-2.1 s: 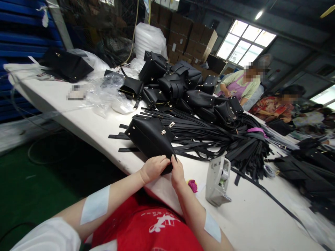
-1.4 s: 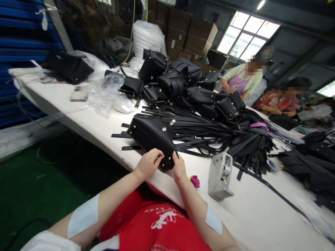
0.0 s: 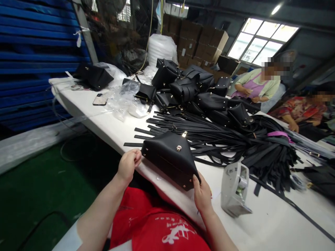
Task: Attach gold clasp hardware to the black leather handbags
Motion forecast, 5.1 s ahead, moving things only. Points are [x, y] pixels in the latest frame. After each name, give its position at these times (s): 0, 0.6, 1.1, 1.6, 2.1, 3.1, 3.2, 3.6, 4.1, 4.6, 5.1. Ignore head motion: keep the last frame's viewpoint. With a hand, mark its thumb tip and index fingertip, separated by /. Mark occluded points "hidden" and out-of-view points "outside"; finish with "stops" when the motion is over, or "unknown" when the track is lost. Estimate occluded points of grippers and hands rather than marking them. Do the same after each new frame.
black leather handbag: [170, 158] [169, 159] [172, 158] [172, 158] [171, 157] [184, 160] [184, 159] [181, 157] [180, 157] [166, 149] [166, 149]
small wad of white film: hidden hidden hidden hidden hidden hidden hidden hidden [177, 139] [175, 156] hidden
left hand: [139, 156]/[136, 160] [142, 152]/[143, 151] [147, 148]/[147, 149] [148, 151]/[148, 153] [152, 158]/[155, 157] [179, 145]/[177, 145] [180, 143]/[178, 144] [178, 137]/[177, 135] [177, 134]/[173, 138] [180, 152]/[181, 144] [194, 158]/[204, 154]
right hand: [195, 176]/[191, 168] [194, 176]/[193, 169] [195, 176]/[193, 171] [195, 175]/[192, 169] [194, 176]/[191, 168] [194, 175]/[191, 168] [193, 175]/[190, 168] [192, 175]/[188, 169] [192, 174]/[187, 168] [204, 172]/[211, 156] [199, 148]/[199, 136]

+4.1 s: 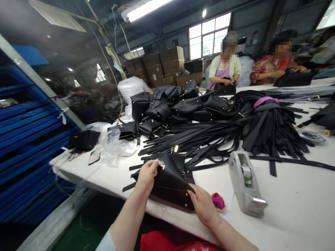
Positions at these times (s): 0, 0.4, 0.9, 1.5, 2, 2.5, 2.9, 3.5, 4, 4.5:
black leather handbag: [169, 180] [144, 183] [144, 183] [144, 183] [144, 183] [144, 183] [144, 183] [144, 183] [162, 184] [151, 179]
small wad of white film: [160, 163] [161, 183] hidden hidden [154, 205] [146, 213] [148, 211] hidden hidden hidden
left hand: [157, 158]/[156, 163] [164, 176]/[162, 167] [171, 179]/[181, 169] [165, 180]/[179, 171] [148, 183]/[163, 181] [136, 190]/[154, 181] [137, 189]/[155, 179] [155, 198]/[163, 202] unknown
right hand: [190, 191]/[185, 186] [190, 187]/[191, 167] [176, 164]/[173, 152] [170, 163]/[168, 150] [152, 197]/[144, 181] [160, 185]/[159, 185] [162, 187]/[162, 188] [156, 203]/[158, 207] [172, 160]/[176, 157] [161, 197]/[174, 197]

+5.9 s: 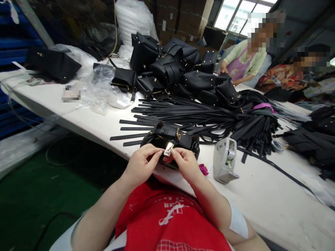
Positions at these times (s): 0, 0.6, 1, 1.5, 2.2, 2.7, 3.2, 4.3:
black leather handbag: [170, 142] [171, 144] [174, 144] [178, 145] [179, 143] [172, 144] [168, 148] [167, 145]
left hand: [162, 153]/[167, 154] [166, 156]/[161, 164] [166, 156]/[159, 166] [170, 158]/[162, 168] [167, 148]/[164, 159] [169, 152]/[164, 158] [166, 152]/[159, 157] [124, 146]/[126, 141]
right hand: [171, 150]/[165, 157] [169, 156]/[167, 164] [168, 156]/[166, 162] [172, 150]/[166, 155] [176, 148]/[171, 155] [170, 149]/[170, 163] [165, 150]/[165, 164] [199, 111]/[202, 130]

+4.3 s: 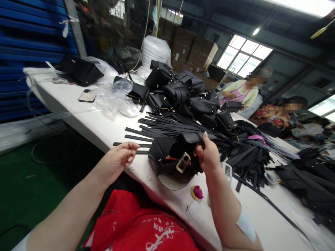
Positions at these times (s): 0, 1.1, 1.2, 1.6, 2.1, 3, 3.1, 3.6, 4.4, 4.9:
black leather handbag: [175, 159] [169, 177] [171, 175] [168, 164] [169, 171] [168, 174] [167, 175] [170, 174] [166, 175] [167, 177]
left hand: [135, 153]/[137, 149] [161, 159]/[147, 158] [158, 160]/[149, 157] [148, 157]/[140, 156] [152, 151]/[141, 158] [146, 151]/[136, 157] [146, 152]/[136, 158] [150, 153]/[141, 159] [145, 151]/[136, 158] [147, 153]/[138, 159]
right hand: [205, 134]/[204, 150] [162, 173]/[162, 180] [163, 170]/[165, 173] [154, 157]/[153, 153] [151, 158]/[155, 162] [154, 158]/[161, 160] [154, 156]/[162, 159] [154, 159]/[156, 159] [150, 159]/[150, 159] [150, 165]/[151, 161]

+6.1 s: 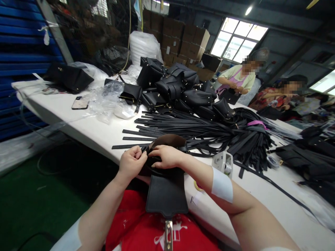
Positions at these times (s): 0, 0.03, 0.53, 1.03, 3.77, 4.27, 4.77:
black leather handbag: [167, 173] [167, 174] [167, 176] [160, 166] hidden hidden hidden
black leather handbag: [222, 110] [222, 110] [222, 110] [222, 110] [222, 110] [221, 106] [181, 122]
left hand: [144, 153]/[135, 160] [145, 153]/[136, 160] [145, 155]/[135, 164] [122, 143]/[126, 147] unknown
right hand: [153, 166]/[148, 157] [152, 168]/[148, 157] [149, 172]/[148, 167] [178, 186]/[166, 167] [234, 124]/[233, 125] [222, 107]/[221, 108] [196, 130]/[194, 126]

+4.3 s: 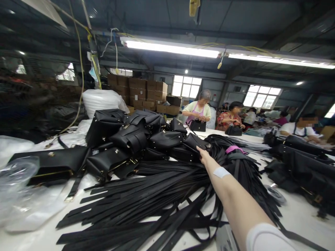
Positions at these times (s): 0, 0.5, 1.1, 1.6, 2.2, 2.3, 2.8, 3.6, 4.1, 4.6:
black leather handbag: [197, 145] [137, 229] outside outside outside outside hidden hidden outside outside
right hand: [198, 146]/[198, 147] [170, 245]/[166, 223] outside outside outside outside unknown

